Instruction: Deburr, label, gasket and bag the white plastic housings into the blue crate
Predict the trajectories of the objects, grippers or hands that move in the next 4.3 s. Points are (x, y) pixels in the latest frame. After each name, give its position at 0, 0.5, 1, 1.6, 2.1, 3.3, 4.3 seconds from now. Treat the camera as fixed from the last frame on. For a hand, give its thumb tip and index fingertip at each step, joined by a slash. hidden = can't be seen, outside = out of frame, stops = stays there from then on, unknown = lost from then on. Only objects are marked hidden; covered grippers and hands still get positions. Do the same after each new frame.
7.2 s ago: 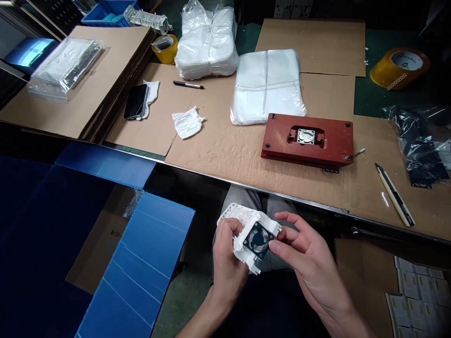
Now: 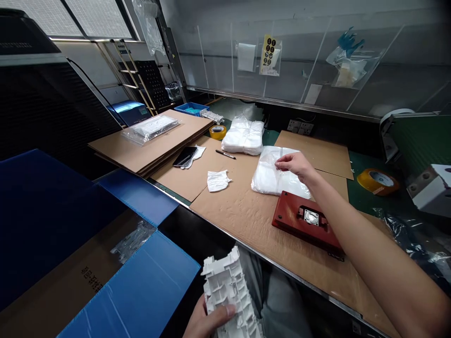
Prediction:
white plastic housing with black gasket: (230, 299) (224, 301) (219, 304) (239, 315) outside (244, 332) (256, 318)
clear plastic bag: hidden (265, 173) (242, 211) (289, 300) (311, 286) (262, 290) (255, 322)
right hand: (275, 159)/(277, 163) (256, 162)/(255, 166) (221, 252)/(229, 244) (298, 316)/(297, 325) (281, 332)/outside outside (275, 318)/(269, 311)

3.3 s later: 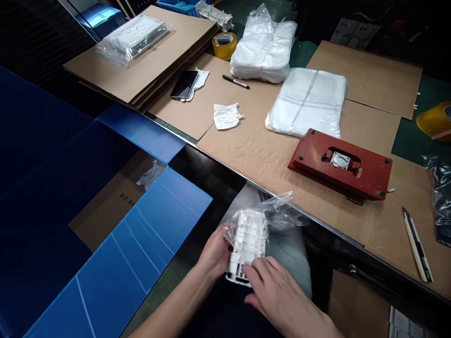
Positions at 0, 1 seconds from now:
white plastic housing with black gasket: (247, 246) (260, 240)
clear plastic bag: (266, 221) (259, 243)
left hand: (233, 223)/(236, 227) (245, 222)/(245, 226)
right hand: (249, 295)/(244, 274) (279, 243)/(273, 237)

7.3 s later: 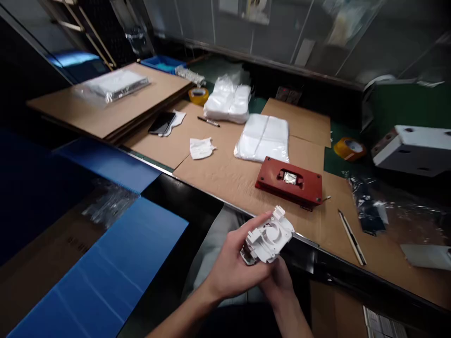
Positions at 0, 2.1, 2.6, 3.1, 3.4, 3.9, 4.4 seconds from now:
white plastic housing: (268, 238) (246, 265) (238, 284) (236, 282) (234, 282) (236, 274) (228, 275)
left hand: (270, 273)/(273, 220) (229, 253)/(236, 221) (250, 295)/(237, 233) (245, 292)/(233, 234) (235, 281)/(231, 235) (239, 282)/(228, 224) (198, 265)/(245, 244)
right hand: (268, 245)/(258, 240) (256, 298)/(258, 263) (250, 310)/(263, 262) (248, 309)/(261, 262) (247, 303)/(260, 261) (249, 303)/(262, 263) (253, 294)/(249, 243)

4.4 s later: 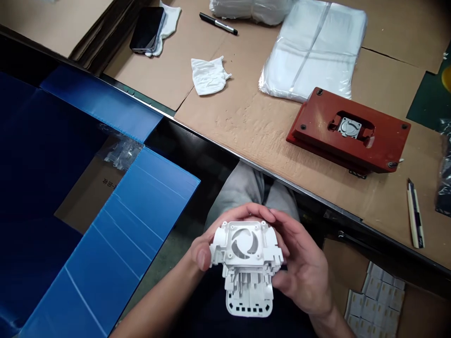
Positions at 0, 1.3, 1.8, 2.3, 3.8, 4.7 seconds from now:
white plastic housing: (247, 261) (234, 258) (234, 257) (234, 257) (243, 251) (248, 252)
left hand: (198, 263)/(271, 219) (191, 297)/(267, 243) (184, 312)/(264, 245) (185, 309)/(266, 245) (204, 326)/(261, 229) outside/(262, 229)
right hand: (280, 286)/(275, 212) (258, 293)/(268, 225) (259, 294)/(268, 227) (258, 293)/(267, 226) (270, 259)/(262, 216) (275, 252)/(263, 213)

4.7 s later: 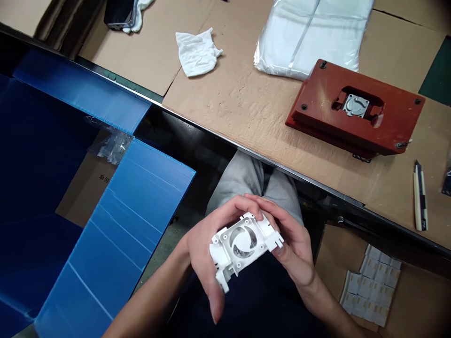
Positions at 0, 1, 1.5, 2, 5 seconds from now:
white plastic housing: (244, 246) (250, 224) (254, 202) (255, 180) hidden
cream utility knife: (420, 195) (420, 195) (420, 199) (332, 179) hidden
left hand: outside/(258, 221) (184, 183)/(238, 165) (196, 132)/(238, 138) (195, 156)/(246, 126) unknown
right hand: (273, 244)/(259, 204) (424, 194)/(424, 178) (360, 209)/(368, 192) (306, 205)/(288, 200) unknown

